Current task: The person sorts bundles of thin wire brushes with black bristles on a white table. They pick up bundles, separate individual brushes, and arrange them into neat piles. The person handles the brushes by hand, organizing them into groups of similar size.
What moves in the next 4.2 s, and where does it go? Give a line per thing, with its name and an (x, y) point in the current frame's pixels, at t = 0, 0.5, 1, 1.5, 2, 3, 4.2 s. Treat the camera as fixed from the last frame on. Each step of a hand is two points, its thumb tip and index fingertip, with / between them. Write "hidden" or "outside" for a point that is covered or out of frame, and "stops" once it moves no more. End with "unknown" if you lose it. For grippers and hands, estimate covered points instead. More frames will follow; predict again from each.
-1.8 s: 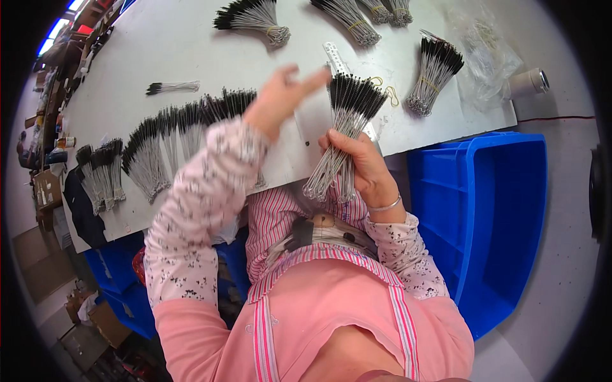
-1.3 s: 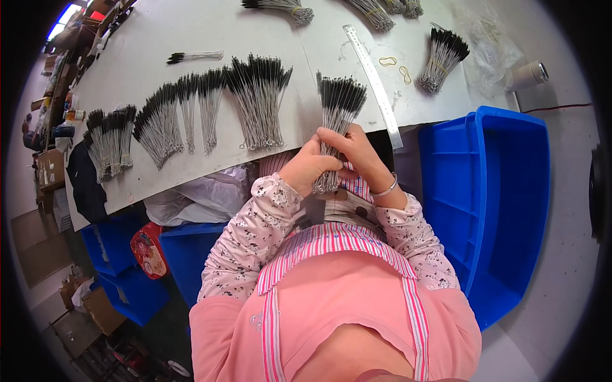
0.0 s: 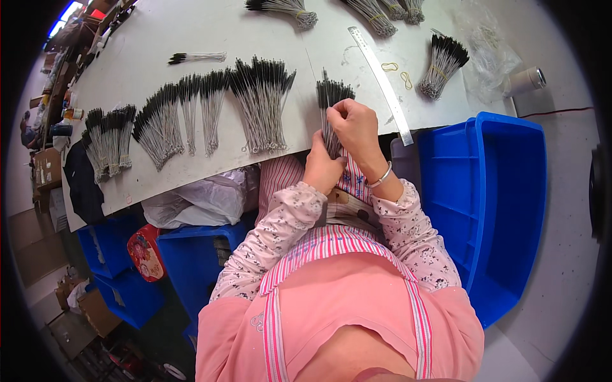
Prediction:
large loose bunch of black-bristled wire brushes: (333, 119) (334, 123) (333, 128) (331, 133) (328, 131) (330, 127) (331, 128)
single thin wire brush: hidden (327, 96) (337, 74) (355, 78) stops
a few thin wire brushes: hidden hidden hidden (374, 73) (380, 84) (359, 131) (382, 84)
left hand: (345, 155)/(325, 133) (343, 162)/(323, 135) (347, 159)/(340, 147) (343, 153)/(346, 150) (337, 158)/(343, 152) (346, 151)/(350, 153) (347, 153)/(349, 150)
right hand: (330, 109)/(336, 112) (329, 111)/(341, 115) (338, 83)/(339, 90) (380, 47)/(374, 54) (379, 86)/(386, 88) (355, 123)/(355, 130) (375, 79)/(385, 80)

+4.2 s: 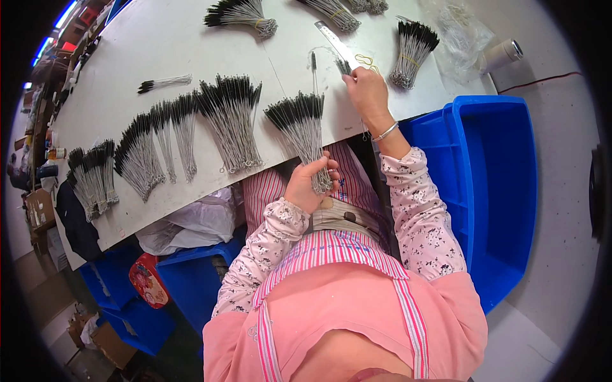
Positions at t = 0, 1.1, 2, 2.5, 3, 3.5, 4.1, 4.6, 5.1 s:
small loose bunch of black-bristled wire brushes: hidden (344, 128) (335, 126) (337, 127) (339, 123) (336, 122) stops
right hand: (343, 78)/(354, 77) (322, 138)/(321, 143) (325, 136)/(325, 144) (329, 137)/(328, 144) (329, 133)/(329, 138) (324, 133)/(325, 136) (319, 136)/(319, 143) stops

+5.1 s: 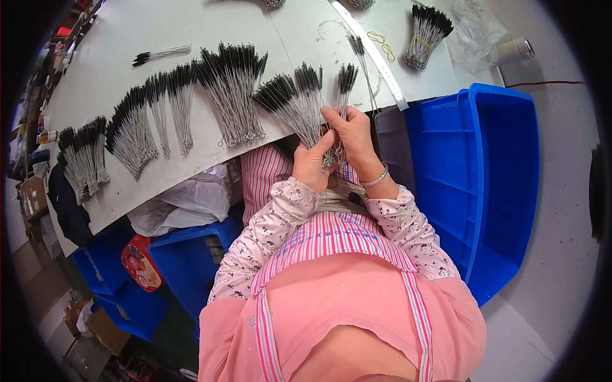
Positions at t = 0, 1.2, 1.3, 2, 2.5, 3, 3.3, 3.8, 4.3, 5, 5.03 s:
right hand: (326, 110)/(328, 118) (330, 113)/(330, 118) (331, 113)/(330, 117) (331, 113)/(331, 116) (335, 113)/(334, 117) (333, 114)/(332, 117) (342, 110)/(336, 117) (327, 117)/(336, 118) stops

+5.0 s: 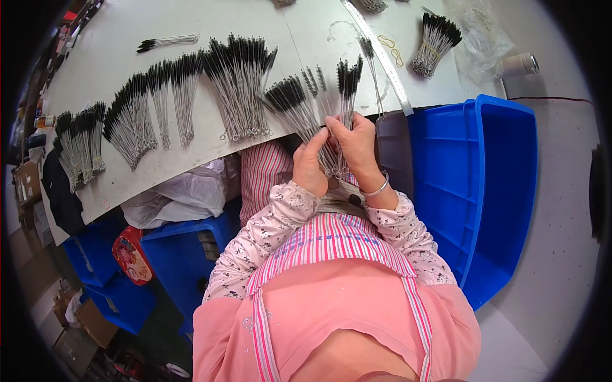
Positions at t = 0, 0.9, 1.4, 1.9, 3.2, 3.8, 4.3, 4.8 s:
large loose bunch of black-bristled wire brushes: (301, 117) (302, 116) (309, 107) (326, 75) (313, 62) (305, 92) (305, 106) (304, 112)
small loose bunch of black-bristled wire brushes: (347, 106) (350, 105) (371, 103) (425, 107) (389, 88) (389, 77) (358, 64) (351, 78)
left hand: (324, 133)/(331, 122) (340, 136)/(333, 128) (347, 131)/(336, 126) (360, 104)/(347, 97) (342, 78)/(332, 86) (330, 102)/(325, 110) (320, 119)/(325, 115) (311, 129)/(321, 127)
right hand: (330, 120)/(333, 122) (332, 119)/(334, 121) (352, 116)/(354, 118) (407, 105)/(408, 112) (379, 94)/(373, 100) (378, 79)/(372, 83) (356, 80)/(361, 79) (345, 90)/(340, 92)

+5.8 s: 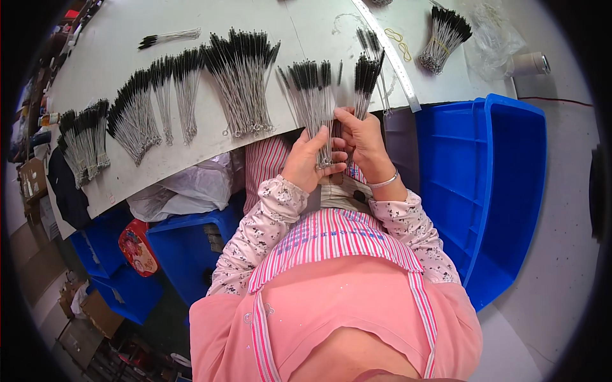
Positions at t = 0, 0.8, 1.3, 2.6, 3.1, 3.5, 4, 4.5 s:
small loose bunch of black-bristled wire brushes: (361, 103) (358, 102) (364, 105) (363, 106) (372, 102) (377, 103) (364, 100) (359, 107)
left hand: (324, 126)/(331, 131) (327, 128)/(334, 132) (327, 128)/(337, 135) (332, 129)/(338, 133) (339, 132)/(342, 132) (344, 132)/(345, 128) (334, 141)/(341, 134) (324, 143)/(335, 141)
right hand: (340, 111)/(339, 113) (336, 109)/(338, 115) (345, 111)/(347, 116) (346, 112)/(346, 116) (356, 102)/(346, 110) (357, 102)/(352, 110) (355, 98)/(338, 109) (339, 115)/(338, 116)

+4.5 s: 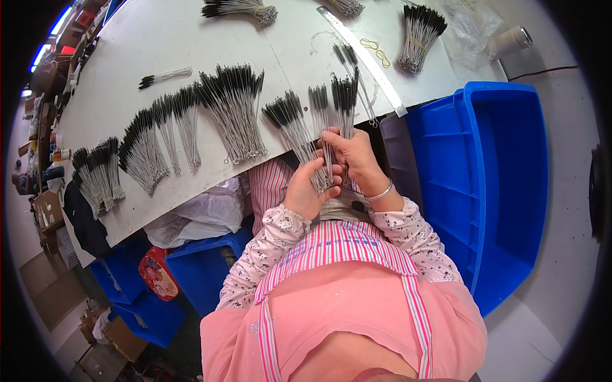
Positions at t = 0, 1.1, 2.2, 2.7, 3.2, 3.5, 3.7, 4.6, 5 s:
large loose bunch of black-bristled wire brushes: (297, 135) (294, 134) (294, 135) (291, 134) (291, 108) (286, 107) stops
small loose bunch of black-bristled wire brushes: (345, 120) (338, 125) (336, 120) (352, 76) (356, 52) (370, 45) outside (312, 120) (349, 154)
left hand: (317, 160)/(328, 156) (300, 151)/(323, 152) (322, 159)/(326, 155) (326, 154)/(328, 156) (319, 135)/(320, 135) (316, 152)/(325, 155) (304, 159)/(313, 161) (332, 166)/(339, 167) (356, 207)/(364, 193)
right hand: (327, 132)/(327, 132) (324, 135)/(327, 134) (323, 131)/(323, 136) (343, 95)/(335, 99) (331, 62)/(318, 66) (337, 62)/(323, 62) (309, 6)/(301, 7) (313, 128)/(298, 140) (364, 81)/(330, 96)

